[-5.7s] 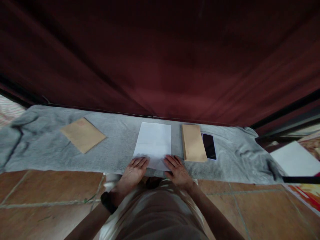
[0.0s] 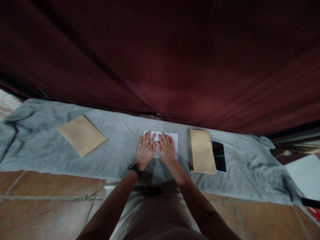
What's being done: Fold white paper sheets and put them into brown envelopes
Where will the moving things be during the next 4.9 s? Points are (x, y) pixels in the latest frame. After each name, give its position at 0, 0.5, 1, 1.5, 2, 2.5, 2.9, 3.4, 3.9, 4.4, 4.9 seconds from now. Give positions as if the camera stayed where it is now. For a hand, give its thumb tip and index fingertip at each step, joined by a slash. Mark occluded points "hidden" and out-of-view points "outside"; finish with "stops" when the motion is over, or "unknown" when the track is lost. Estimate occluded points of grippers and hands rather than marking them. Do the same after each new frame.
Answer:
white paper sheet: (159, 145) (159, 145) (159, 145) (160, 144) (160, 144) (160, 145) (159, 145) (160, 145) (160, 145) (160, 143) (164, 138)
left hand: (154, 143)/(154, 134) (148, 142)/(145, 133) (163, 147)/(161, 137) (149, 148)/(146, 138) (148, 148)/(145, 138) (153, 146)/(150, 136) (165, 143)/(162, 133) (152, 140)/(150, 130) (161, 136)/(162, 133) (157, 132)/(155, 134) (155, 131)/(152, 131)
right hand: (158, 143)/(159, 135) (168, 144)/(173, 136) (170, 145)/(174, 136) (172, 146)/(176, 138) (159, 148)/(161, 139) (170, 149)/(174, 140) (170, 149)/(174, 140) (170, 149)/(175, 140) (170, 150)/(174, 141) (178, 148)/(182, 140) (175, 143)/(173, 142)

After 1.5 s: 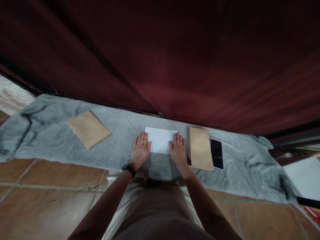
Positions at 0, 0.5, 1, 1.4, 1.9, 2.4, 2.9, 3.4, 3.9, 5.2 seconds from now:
white paper sheet: (160, 141) (160, 140) (160, 141) (160, 141) (160, 141) (160, 141) (160, 139) (164, 134) (164, 134) (156, 149)
left hand: (150, 143)/(147, 134) (149, 143)/(146, 134) (154, 142)/(151, 132) (165, 139)/(162, 131) (153, 136)/(152, 127) (161, 133)/(163, 130) (158, 128)/(155, 130) (156, 127)/(153, 127) (151, 131)/(153, 129) unknown
right hand: (171, 143)/(175, 135) (159, 144)/(162, 135) (170, 146)/(174, 137) (170, 146)/(174, 137) (170, 146)/(174, 137) (170, 146)/(174, 138) (177, 144)/(181, 137) (175, 139)/(173, 139) (178, 148)/(170, 141) (160, 146)/(159, 139)

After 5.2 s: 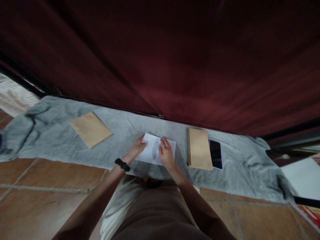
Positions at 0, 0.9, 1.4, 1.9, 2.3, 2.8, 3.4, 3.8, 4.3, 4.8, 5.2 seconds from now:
right hand: (161, 146)/(160, 139) (159, 148)/(161, 139) (160, 149)/(160, 140) (169, 148)/(172, 140) (164, 147)/(164, 139) (164, 150)/(164, 141) (167, 152)/(170, 142) (160, 152)/(161, 143) (169, 154)/(172, 144) (161, 152)/(161, 143) (165, 153)/(167, 144)

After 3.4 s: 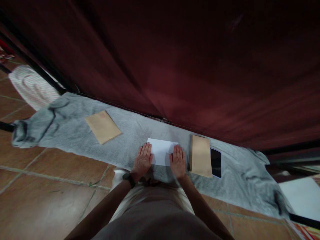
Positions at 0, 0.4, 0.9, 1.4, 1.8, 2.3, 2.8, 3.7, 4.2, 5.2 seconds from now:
left hand: (152, 155)/(152, 146) (157, 157)/(159, 148) (153, 156)/(152, 146) (158, 158)/(160, 149) (151, 156)/(150, 145) (149, 150)/(145, 140) (148, 149)/(149, 139) (163, 152)/(163, 144) (159, 152)/(161, 144) (146, 153)/(145, 145)
right hand: (170, 155)/(174, 146) (164, 155)/(165, 147) (172, 157)/(175, 149) (165, 155)/(165, 147) (168, 157)/(171, 148) (169, 157)/(171, 148) (162, 153)/(164, 145) (167, 155)/(172, 146) (164, 153)/(165, 145) (175, 161)/(179, 151)

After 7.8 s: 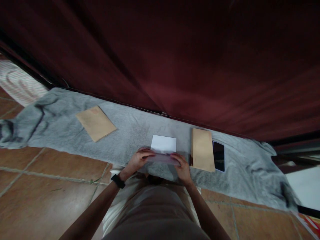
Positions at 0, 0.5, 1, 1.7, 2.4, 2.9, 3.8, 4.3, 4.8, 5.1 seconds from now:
left hand: (150, 157)/(154, 157) (152, 153)/(153, 154) (154, 146)/(153, 152) (154, 145)/(152, 148) (154, 145)/(151, 147) (154, 145)/(152, 146) (168, 150)/(168, 141) (164, 151)/(169, 141) (162, 147)/(162, 137) (160, 146)/(158, 136)
right hand: (175, 161)/(170, 157) (174, 158)/(172, 156) (176, 151)/(173, 153) (175, 149)/(176, 151) (173, 149)/(173, 142) (170, 150)/(173, 141) (171, 151)/(172, 141) (163, 149)/(164, 139) (167, 149)/(169, 141) (169, 149)/(173, 140)

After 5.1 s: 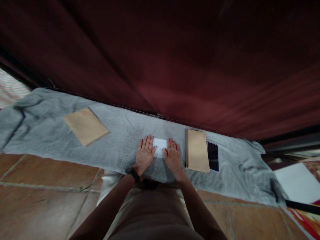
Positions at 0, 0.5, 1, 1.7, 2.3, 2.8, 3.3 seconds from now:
white paper sheet: (160, 148) (160, 148) (160, 147) (160, 148) (161, 148) (161, 148) (162, 139)
left hand: (155, 148)/(153, 138) (162, 157)/(164, 147) (163, 157)/(163, 146) (162, 152)/(162, 142) (156, 146)/(156, 137) (155, 146)/(154, 137) (151, 144)/(155, 141)
right hand: (165, 151)/(168, 142) (166, 158)/(167, 149) (167, 157)/(169, 147) (166, 152)/(167, 144) (170, 151)/(170, 143) (171, 144)/(168, 141) (173, 145)/(169, 144)

